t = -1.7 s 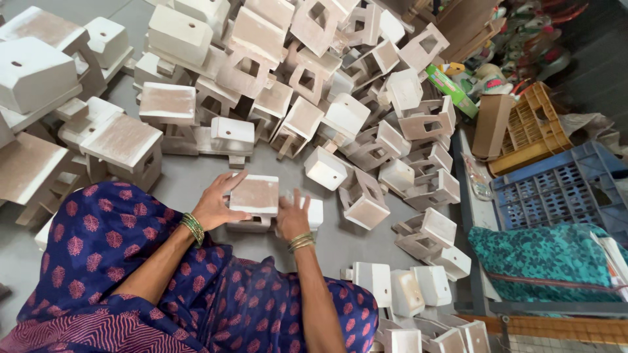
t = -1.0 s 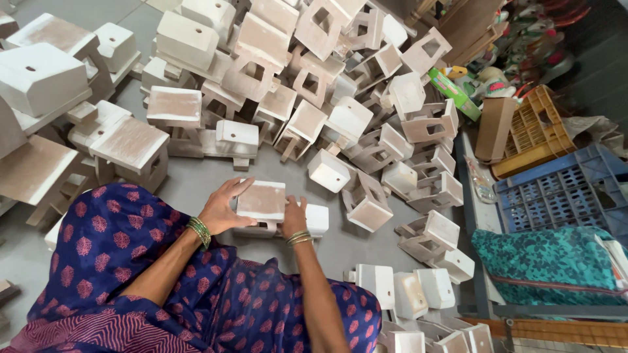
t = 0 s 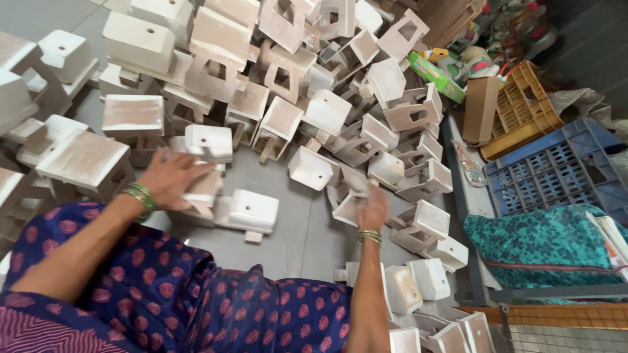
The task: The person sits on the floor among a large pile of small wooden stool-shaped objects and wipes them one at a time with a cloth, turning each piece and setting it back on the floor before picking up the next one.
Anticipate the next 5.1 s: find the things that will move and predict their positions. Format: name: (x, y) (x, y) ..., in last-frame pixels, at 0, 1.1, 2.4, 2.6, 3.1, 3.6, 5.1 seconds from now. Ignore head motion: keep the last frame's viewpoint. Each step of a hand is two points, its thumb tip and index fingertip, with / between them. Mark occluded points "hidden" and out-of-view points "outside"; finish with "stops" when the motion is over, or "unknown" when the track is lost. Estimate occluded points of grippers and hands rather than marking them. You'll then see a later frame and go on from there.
wooden toy truck with white hood: (216, 202) (195, 185) stops
wooden toy truck with white hood: (337, 186) (316, 214) (260, 235) (263, 236) (254, 238) (243, 252) (237, 229)
grey wiping cloth: (355, 182) (327, 226) (304, 204) (270, 218) (295, 229) (300, 241) (280, 238)
left hand: (192, 216)/(213, 165) (198, 200)/(202, 168) (259, 258)/(243, 204) (258, 259)/(241, 205) (250, 263)/(235, 207) (222, 279)/(212, 220) (224, 262)/(198, 216)
right hand: (363, 202)/(369, 184) (306, 238)/(331, 239) (298, 221)/(308, 205) (272, 240)/(265, 220) (317, 239)/(314, 223) (305, 238)/(305, 223) (294, 235)/(293, 237)

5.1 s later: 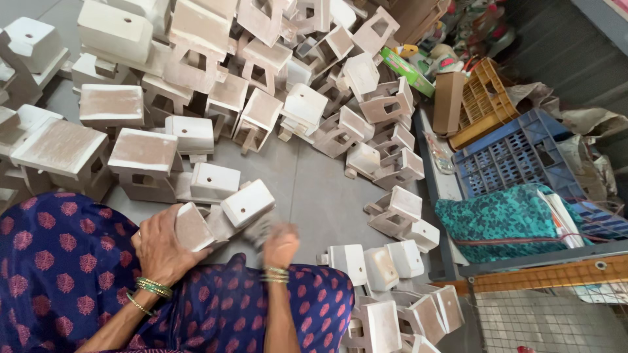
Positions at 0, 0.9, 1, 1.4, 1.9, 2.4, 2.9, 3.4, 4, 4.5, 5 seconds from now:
wooden toy truck with white hood: (220, 220) (221, 220) (225, 220) (232, 220) (229, 219) (234, 223) (274, 210) (274, 205) (270, 215) stops
grey wiping cloth: (262, 230) (257, 183) (243, 191) (301, 228) (241, 245) (237, 253) (291, 241) (248, 243) (283, 212) hidden hidden
left hand: (208, 253)/(179, 209) (215, 252)/(186, 207) (216, 252)/(189, 207) (223, 247)/(199, 203) (225, 242)/(200, 201) (227, 249)/(206, 207) (270, 230)/(257, 183) (272, 222)/(259, 178) (258, 230)/(263, 182) stops
right hand: (276, 226)/(275, 228) (257, 209)/(256, 182) (248, 220)/(241, 198) (308, 223)/(314, 219) (252, 242)/(257, 233) (243, 256)/(236, 246) (300, 241)/(302, 237) (243, 235)/(243, 233) (278, 211)/(274, 202) (270, 233)/(270, 222) (267, 229)/(265, 216)

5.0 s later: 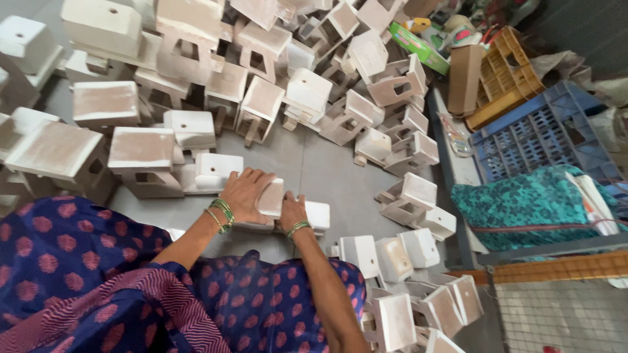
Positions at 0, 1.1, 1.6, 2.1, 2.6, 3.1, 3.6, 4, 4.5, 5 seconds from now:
grey wiping cloth: hidden (296, 203) (282, 216) (274, 232) (274, 234) (274, 235) (271, 236) (274, 234) (278, 233) (289, 198)
left hand: (266, 225)/(272, 176) (269, 226)/(274, 178) (268, 225)/(273, 177) (268, 225)/(272, 177) (268, 225)/(272, 177) (267, 225)/(272, 176) (267, 224)/(272, 178) (266, 225)/(271, 177) (269, 227)/(275, 180) (246, 231)/(238, 174)
right hand: (277, 220)/(275, 207) (298, 191)/(294, 186) (296, 203)/(290, 195) (278, 222)/(277, 208) (280, 223)/(279, 212) (278, 223)/(272, 210) (274, 221)/(269, 208) (276, 221)/(278, 203) (278, 234)/(276, 224) (303, 199)/(301, 177)

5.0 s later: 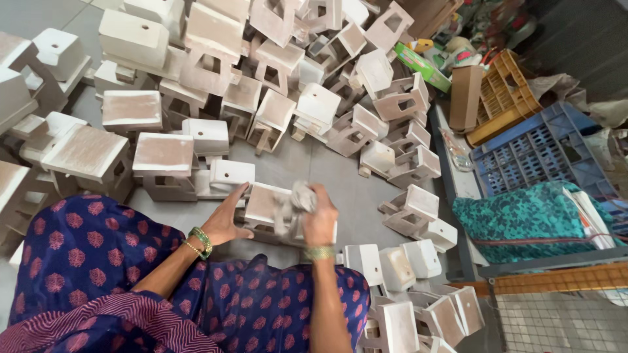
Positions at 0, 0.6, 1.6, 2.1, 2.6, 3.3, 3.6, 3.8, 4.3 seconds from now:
wooden toy truck with white hood: (282, 218) (285, 222) (284, 219) (287, 214) (287, 214) (281, 222) (282, 222) (278, 222) (267, 236)
grey wiping cloth: (295, 206) (276, 196) (280, 193) (282, 191) (285, 193) (314, 224) (319, 227) (314, 225) (309, 239)
left hand: (252, 237)/(246, 182) (257, 233)/(254, 186) (261, 233)/(256, 184) (263, 227)/(256, 179) (264, 226)/(257, 179) (271, 240)/(271, 185) (265, 241)/(267, 190) (274, 225)/(262, 179) (246, 242)/(249, 232)
right hand: (309, 207)/(307, 186) (254, 198)/(267, 178) (264, 207)/(269, 183) (267, 202)/(273, 182) (272, 200)/(281, 182) (300, 224)/(307, 207) (308, 235)/(311, 219) (299, 231)/(305, 210) (323, 229)/(327, 218)

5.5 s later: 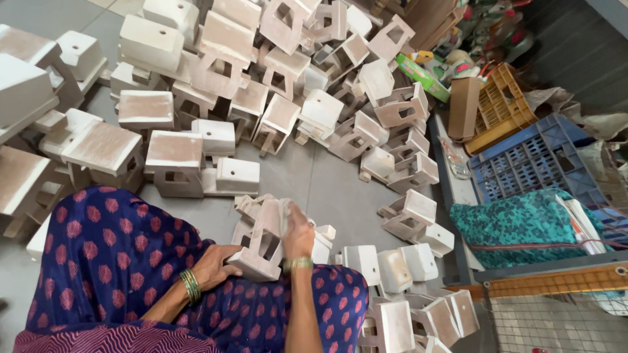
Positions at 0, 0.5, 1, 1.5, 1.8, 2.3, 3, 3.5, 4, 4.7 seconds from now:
grey wiping cloth: (287, 214) (288, 213) (314, 247) (330, 249) (301, 224) (343, 242) (280, 215) (260, 218) (261, 211) (301, 228)
left hand: (238, 272)/(245, 253) (235, 271)/(241, 251) (233, 270)/(240, 251) (232, 271)/(238, 249) (230, 273)/(238, 253) (230, 273)/(235, 252) (234, 273)/(236, 259) (235, 275)/(240, 262) (237, 274)/(242, 256) (232, 273)/(233, 258)
right hand: (292, 219)/(290, 207) (283, 216)/(279, 200) (315, 251)/(315, 239) (339, 257)/(337, 245) (292, 234)/(293, 227) (350, 243)/(353, 232) (277, 223)/(280, 207) (230, 214)/(239, 199) (270, 229)/(263, 210) (296, 250)/(294, 223)

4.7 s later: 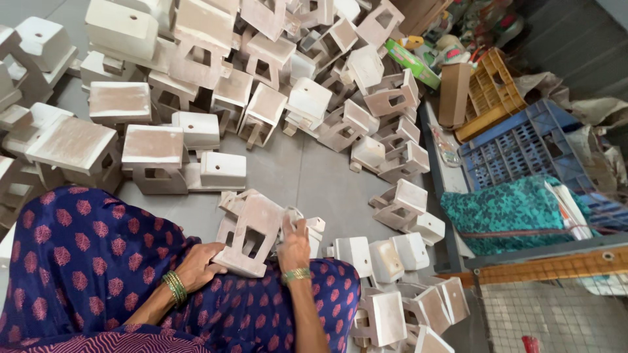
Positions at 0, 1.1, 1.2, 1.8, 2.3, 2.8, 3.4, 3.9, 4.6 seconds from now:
wooden toy truck with white hood: (263, 233) (258, 231) (263, 229) (279, 200) (273, 205) (274, 208) (264, 212) stops
grey wiping cloth: (292, 221) (288, 231) (308, 231) (304, 239) (281, 186) (293, 202) (249, 199) (257, 198) (283, 226)
left hand: (223, 268)/(224, 253) (226, 262)/(228, 239) (236, 254)/(237, 234) (254, 184)/(251, 188) (226, 208)/(239, 210) (244, 234)/(243, 226) (228, 213)/(229, 221) (229, 212)/(230, 224) (230, 217)/(230, 215)
right hand: (287, 243)/(285, 216) (298, 236)/(294, 225) (324, 236)/(325, 224) (320, 239)/(322, 228) (287, 208)/(286, 185) (313, 208)/(309, 193) (247, 207)/(248, 193) (262, 213)/(256, 201) (290, 211)/(290, 205)

